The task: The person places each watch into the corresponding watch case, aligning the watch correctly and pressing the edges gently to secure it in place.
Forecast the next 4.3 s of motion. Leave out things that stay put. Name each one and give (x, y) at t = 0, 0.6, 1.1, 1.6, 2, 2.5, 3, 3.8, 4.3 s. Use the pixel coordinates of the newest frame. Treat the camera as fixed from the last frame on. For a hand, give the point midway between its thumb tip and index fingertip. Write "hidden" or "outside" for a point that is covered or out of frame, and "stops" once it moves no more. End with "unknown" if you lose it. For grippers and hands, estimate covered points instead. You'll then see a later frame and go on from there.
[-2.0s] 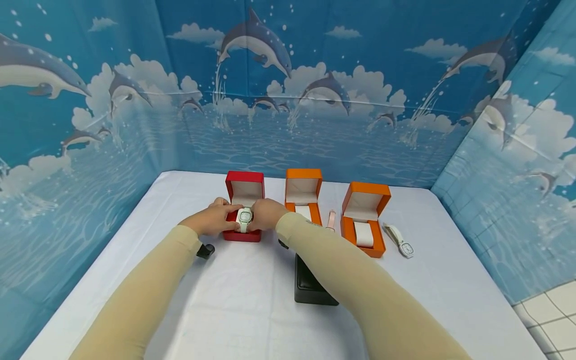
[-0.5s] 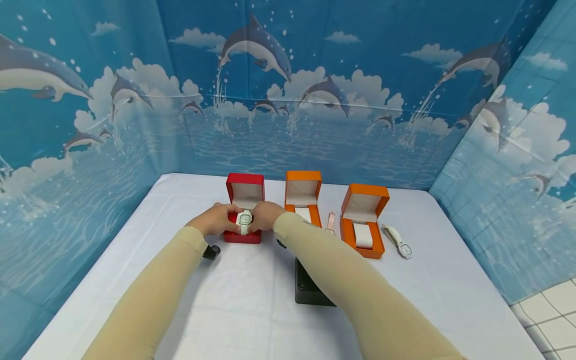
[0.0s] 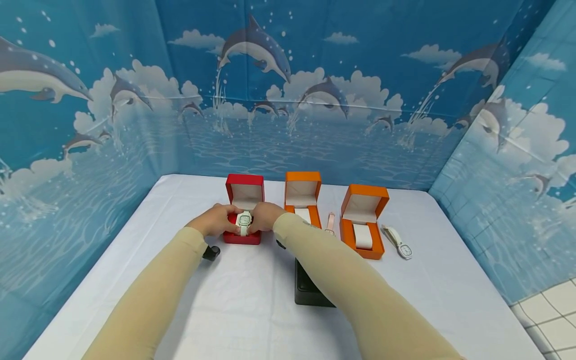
left hand: (250, 220) (250, 220) (250, 221) (251, 221) (251, 221) (251, 220) (233, 205) (240, 176) (242, 180)
right hand: (259, 229) (258, 229) (258, 229) (258, 229) (258, 228) (257, 226) (266, 219) (265, 178) (263, 184)

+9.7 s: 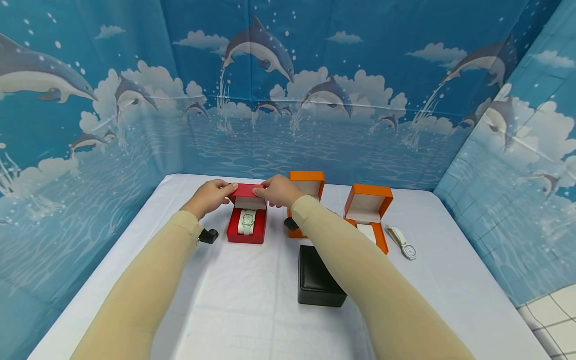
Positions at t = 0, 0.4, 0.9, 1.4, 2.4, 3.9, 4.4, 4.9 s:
left hand: (244, 188) (244, 188) (244, 189) (244, 191) (243, 194) (242, 199) (241, 202) (241, 211)
right hand: (266, 192) (265, 192) (265, 193) (265, 195) (265, 199) (265, 205) (265, 208) (266, 215)

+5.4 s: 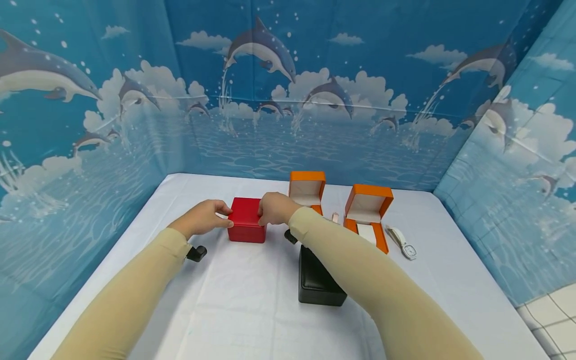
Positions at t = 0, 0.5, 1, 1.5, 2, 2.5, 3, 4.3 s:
pink watch: (335, 218) (335, 218) (335, 218) (335, 218) (335, 218) (335, 218) (345, 227) (345, 226)
left hand: (241, 219) (241, 220) (241, 220) (272, 209) (311, 213) (318, 214) (314, 215) (314, 217)
right hand: (268, 221) (268, 222) (271, 221) (302, 200) (336, 219) (342, 236) stops

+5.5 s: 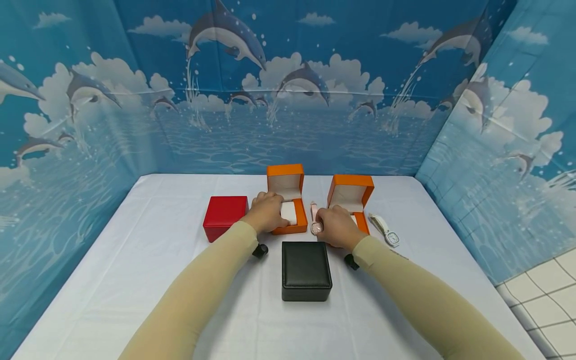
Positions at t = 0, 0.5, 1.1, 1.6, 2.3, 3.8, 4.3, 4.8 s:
pink watch: (316, 228) (316, 227) (313, 228) (314, 224) (314, 211) (307, 207) stops
right hand: (327, 230) (324, 230) (320, 230) (322, 226) (320, 213) (314, 207) (311, 208) (311, 204)

